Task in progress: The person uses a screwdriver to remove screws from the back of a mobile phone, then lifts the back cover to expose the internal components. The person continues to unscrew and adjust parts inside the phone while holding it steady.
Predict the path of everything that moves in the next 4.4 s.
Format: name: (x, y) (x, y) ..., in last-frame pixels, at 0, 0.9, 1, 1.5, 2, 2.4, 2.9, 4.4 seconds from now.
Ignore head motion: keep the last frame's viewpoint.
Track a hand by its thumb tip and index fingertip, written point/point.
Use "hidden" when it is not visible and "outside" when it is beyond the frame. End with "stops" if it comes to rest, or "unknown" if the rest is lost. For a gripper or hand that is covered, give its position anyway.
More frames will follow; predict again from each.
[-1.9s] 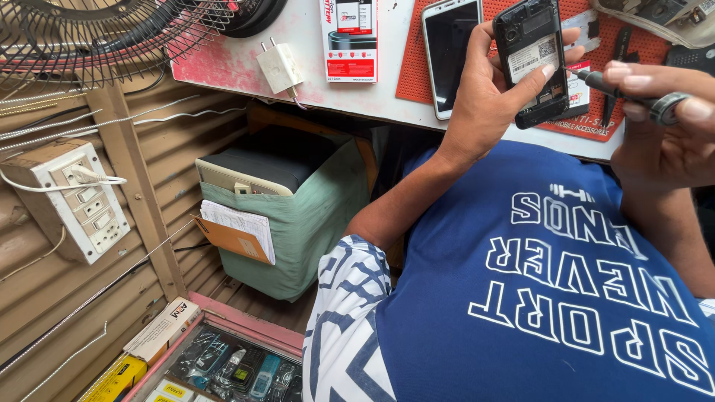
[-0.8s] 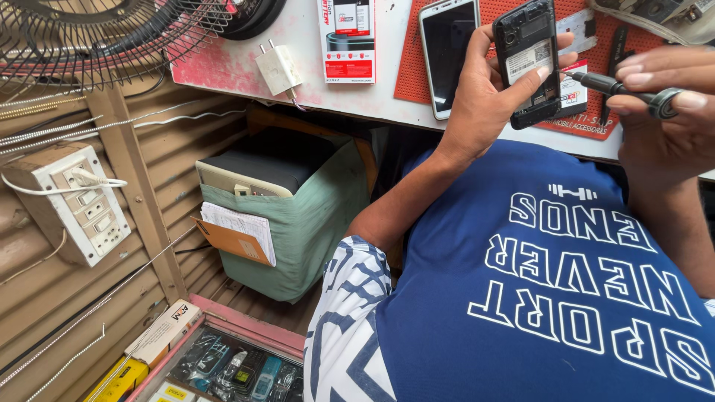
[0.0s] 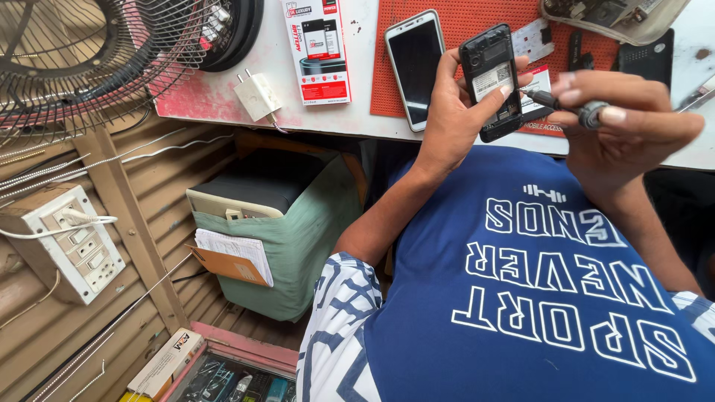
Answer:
black keypad phone with open back: (492, 83) (488, 82) (488, 81) (490, 82) (490, 83) (502, 80) (508, 77) (544, 70)
black precision screwdriver: (562, 106) (642, 1) (652, 4) outside outside outside outside hidden
left hand: (503, 85)/(490, 56) (501, 89)/(485, 51) (499, 90)/(484, 52) (501, 89)/(488, 51) (500, 90)/(488, 52) (507, 98)/(493, 39) (497, 83)/(487, 58) (554, 102)/(559, 38)
right hand: (555, 117)/(613, 113) outside/(640, 10) outside/(634, 9) (642, 1)/(639, 8) outside outside (640, 4)/(631, 18) (547, 51)/(521, 57)

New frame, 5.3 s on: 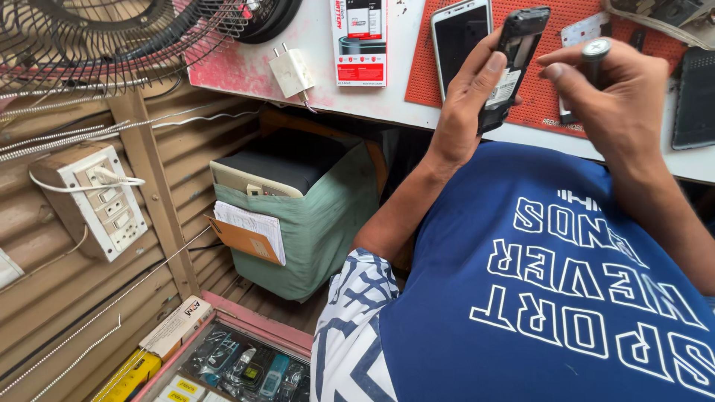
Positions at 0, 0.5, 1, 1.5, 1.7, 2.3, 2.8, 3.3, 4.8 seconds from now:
black keypad phone with open back: (511, 69) (550, 69) (507, 74) (492, 68) (475, 73) (483, 71) (483, 69) (502, 69) (508, 72)
black precision screwdriver: (593, 69) (585, 59) (603, 91) (586, 85) (590, 81) (593, 54) (579, 36) (575, 70) (636, 66)
left hand: (491, 61)/(514, 34) (551, 93)/(548, 38) (497, 66)/(523, 37) (473, 55)/(498, 28) (450, 58)/(483, 41) (456, 56)/(491, 41) (482, 66)/(495, 37) (510, 71)/(507, 44) (519, 72)/(515, 46)
right hand: (555, 70)/(552, 65) (543, 62)/(540, 51) (586, 79)/(559, 61) (577, 76)/(555, 37) (579, 67)/(559, 22) (589, 54)/(585, 43) (574, 44)/(582, 43) (532, 68)/(540, 64) (618, 61)/(634, 45)

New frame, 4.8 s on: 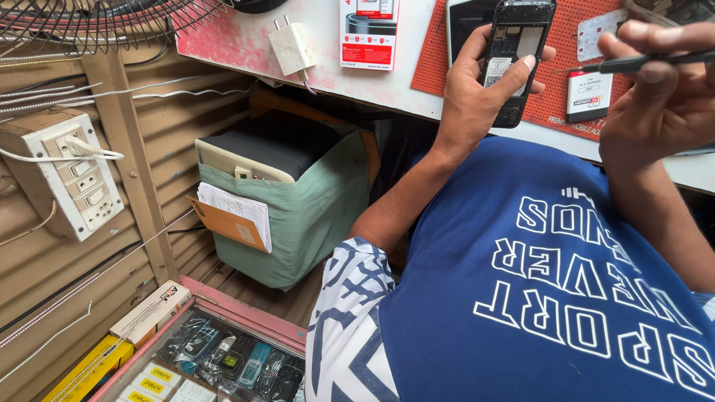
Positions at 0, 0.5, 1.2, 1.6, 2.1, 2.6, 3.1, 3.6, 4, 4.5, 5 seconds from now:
black keypad phone with open back: (515, 61) (518, 63) (518, 62) (517, 58) (516, 60) (512, 61) (513, 63) (511, 78) (471, 77) (502, 75) (532, 58)
black precision screwdriver: (648, 63) (638, 64) (636, 65) (603, 80) (595, 89) (611, 105) (632, 133) (630, 131) (563, 83) stops
white, red and black phone battery: (589, 94) (589, 94) (589, 94) (589, 94) (589, 94) (589, 94) (589, 94) (589, 94) (589, 94) (587, 118) (550, 92)
left hand: (527, 63)/(525, 35) (528, 64)/(527, 36) (530, 64)/(529, 37) (525, 65)/(523, 32) (520, 66)/(520, 27) (516, 66)/(520, 27) (519, 63)/(521, 26) (514, 80)/(518, 46) (479, 91)/(478, 47) (484, 87)/(497, 37) (521, 92)/(514, 43)
right hand: (631, 55)/(648, 41) (639, 53)/(646, 45) (614, 57)/(642, 46) (592, 77)/(654, 82) (587, 83)/(649, 83) (590, 83)/(654, 81) (591, 89)/(654, 84) (598, 68)/(661, 66) (587, 48)/(589, 25) (575, 106)/(588, 82) (554, 117)/(565, 96)

